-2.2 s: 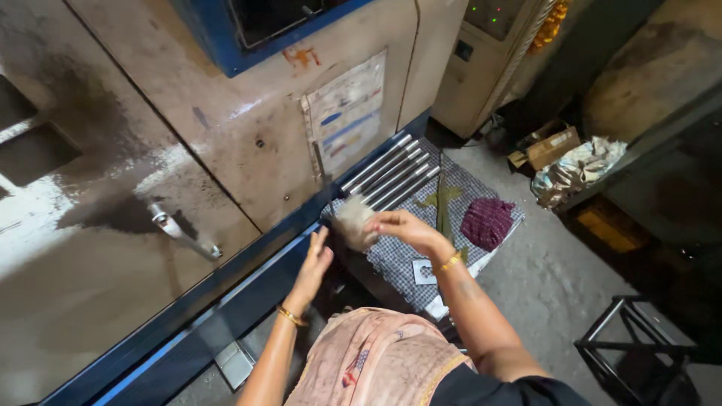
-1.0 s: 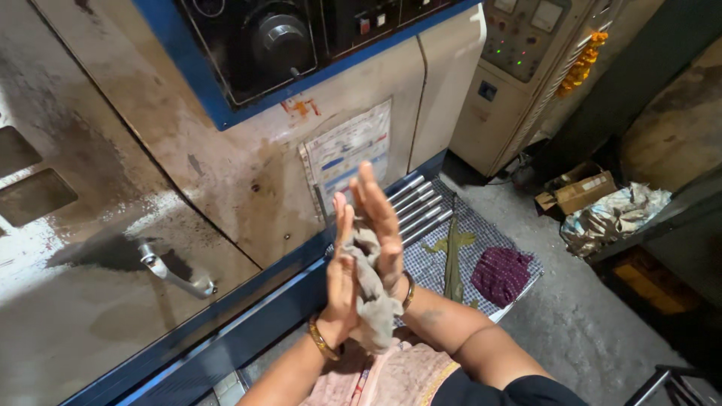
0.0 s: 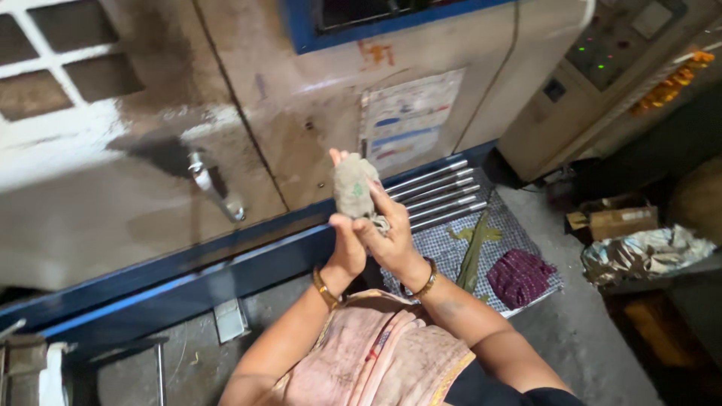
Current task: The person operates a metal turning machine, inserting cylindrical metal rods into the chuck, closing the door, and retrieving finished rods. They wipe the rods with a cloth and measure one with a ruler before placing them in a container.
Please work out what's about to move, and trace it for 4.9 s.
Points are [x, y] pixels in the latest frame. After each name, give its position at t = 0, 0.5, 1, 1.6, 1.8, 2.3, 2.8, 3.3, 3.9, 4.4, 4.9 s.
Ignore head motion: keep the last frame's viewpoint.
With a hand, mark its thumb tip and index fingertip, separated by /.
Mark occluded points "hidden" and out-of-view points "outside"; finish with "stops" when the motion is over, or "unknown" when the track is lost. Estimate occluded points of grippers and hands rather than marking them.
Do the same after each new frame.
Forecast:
grey and pink rag: [357, 194] [360, 191] [333, 237] [337, 225] [317, 216] [384, 230] [436, 248] stops
sliding machine door with grid window: [102, 135] [102, 135] [102, 135] [102, 135] [102, 135] [102, 135] [102, 135] [102, 135] [102, 135] [102, 135] [43, 132]
left hand: [335, 220]/[348, 165] [327, 203]/[357, 175] [276, 194]/[313, 159] [317, 199]/[332, 194] [295, 182]/[304, 184] [385, 259]/[392, 228] [252, 174]/[259, 158] [213, 167]/[219, 141] [211, 168]/[221, 136] stops
right hand: [358, 224]/[357, 183] [350, 204]/[340, 182] [320, 255]/[308, 222] [329, 221]/[322, 193] [344, 241]/[335, 228] [384, 203]/[379, 204] [347, 182]/[347, 172] [211, 124]/[205, 66] [204, 121]/[196, 61] stops

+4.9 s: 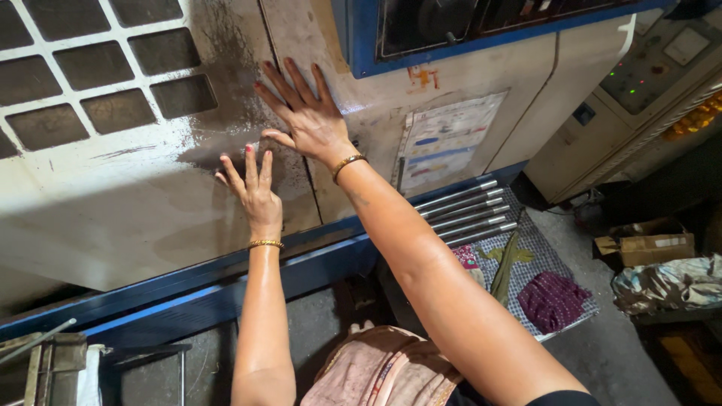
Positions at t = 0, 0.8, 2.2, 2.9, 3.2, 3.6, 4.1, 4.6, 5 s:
sliding machine door with grid window: [133, 144] [133, 146] outside outside stops
left hand: [261, 180]/[271, 151] [257, 180]/[269, 158] [45, 245]/outside [78, 169]/[44, 162] [75, 169]/[37, 156] [74, 169]/[28, 150] [76, 167]/[34, 146] stops
right hand: [261, 136]/[258, 81] [271, 130]/[269, 78] [294, 124]/[293, 82] unknown

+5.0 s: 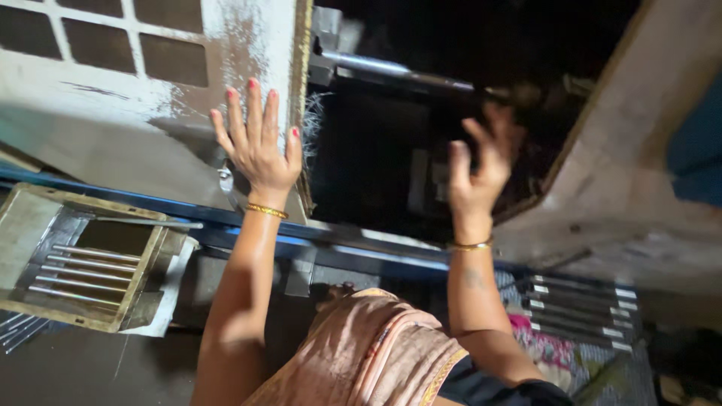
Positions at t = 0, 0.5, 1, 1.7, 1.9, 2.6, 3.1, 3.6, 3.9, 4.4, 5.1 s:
shiny machined metal rod: [400, 73] [400, 73] [402, 73] [371, 174] [378, 208] [369, 216] [367, 202] [364, 188] [362, 179] hidden hidden
left hand: [292, 125]/[273, 88] [293, 129]/[274, 94] [293, 133]/[275, 98] [293, 135]/[275, 102] [295, 136]/[278, 102] [311, 141]/[299, 105] [316, 163]/[304, 127] [307, 168]/[292, 133] [303, 170]/[288, 138] [268, 186]/[255, 164] [232, 212]/[203, 175]
right hand: [459, 142]/[469, 124] [399, 74]/[389, 76] [399, 67]/[390, 66] [393, 156]/[384, 154] [372, 202]/[373, 210] [378, 225]/[376, 231] [366, 139]/[361, 141] [372, 151]/[368, 149] [366, 194]/[365, 197] [345, 173]/[343, 160] [364, 145]/[364, 134]

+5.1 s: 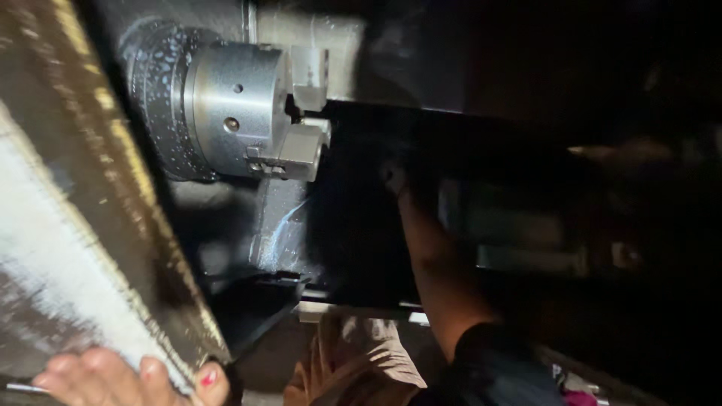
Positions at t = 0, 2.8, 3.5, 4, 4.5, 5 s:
shiny machined metal rod: hidden hidden [409, 184] [424, 364] outside outside
right hand: [376, 162]/[375, 145] [388, 126]/[389, 116] [408, 186]/[412, 168] [442, 401]/[448, 372] outside outside

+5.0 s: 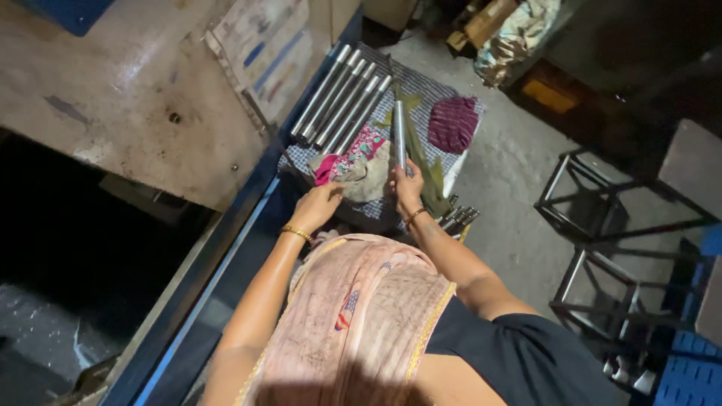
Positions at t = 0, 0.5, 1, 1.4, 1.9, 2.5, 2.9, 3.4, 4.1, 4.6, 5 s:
grey and pink rag: [359, 169] [354, 170] [359, 168] [364, 169] [376, 163] [366, 164] stops
shiny machined metal rod: [399, 140] [384, 128] [371, 141] stops
dark metal rod with bright ends: [363, 116] [363, 116] [363, 116] [363, 116] [363, 116] [369, 112] [375, 128] [326, 165] [263, 249] [168, 256] outside
left hand: [342, 197]/[342, 188] [342, 199]/[338, 168] [351, 198]/[353, 194] [338, 166]/[339, 161] [343, 156]/[352, 159] [344, 146]/[349, 147] [330, 165]/[340, 180] [284, 213]/[290, 217] [198, 328]/[194, 327] outside outside
right hand: [393, 160]/[403, 151] [367, 173]/[385, 157] [352, 187]/[352, 151] [355, 193]/[345, 191] [345, 192]/[351, 187] [356, 101]/[352, 102] [368, 135]/[362, 130] [323, 182]/[312, 172] [268, 253]/[257, 241] [184, 255]/[171, 238] [20, 215]/outside

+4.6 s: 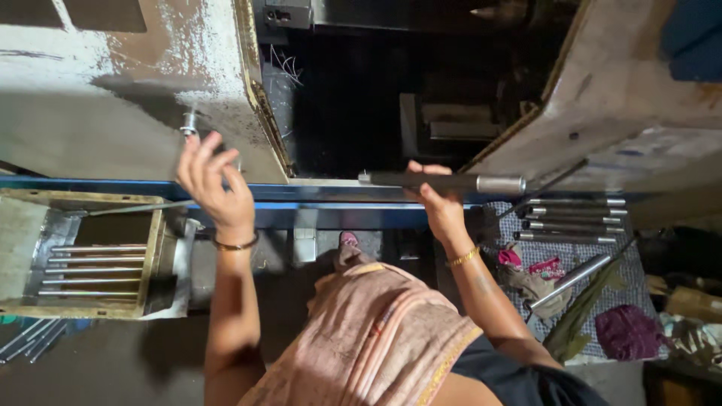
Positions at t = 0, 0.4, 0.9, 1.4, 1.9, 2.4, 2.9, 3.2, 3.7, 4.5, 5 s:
dark metal rod with bright ends: [442, 182] [424, 73] [394, 13] [383, 10] stops
left hand: [229, 160]/[237, 155] [174, 113]/[173, 103] [152, 145]/[148, 137] [153, 157]/[153, 155] [152, 157]/[150, 154] [154, 152]/[153, 147] [150, 138]/[151, 128] [152, 128]/[152, 117] [145, 119]/[151, 114] [145, 123]/[152, 121] [146, 125]/[153, 121]
right hand: [423, 186]/[426, 170] [403, 78]/[412, 59] [385, 22]/[389, 6] [389, 25]/[383, 11] [385, 22]/[380, 12] [384, 19]/[379, 8] [378, 66]/[372, 61] [487, 63]/[493, 42] [555, 69]/[575, 54] [554, 70]/[567, 50] [557, 69]/[567, 50]

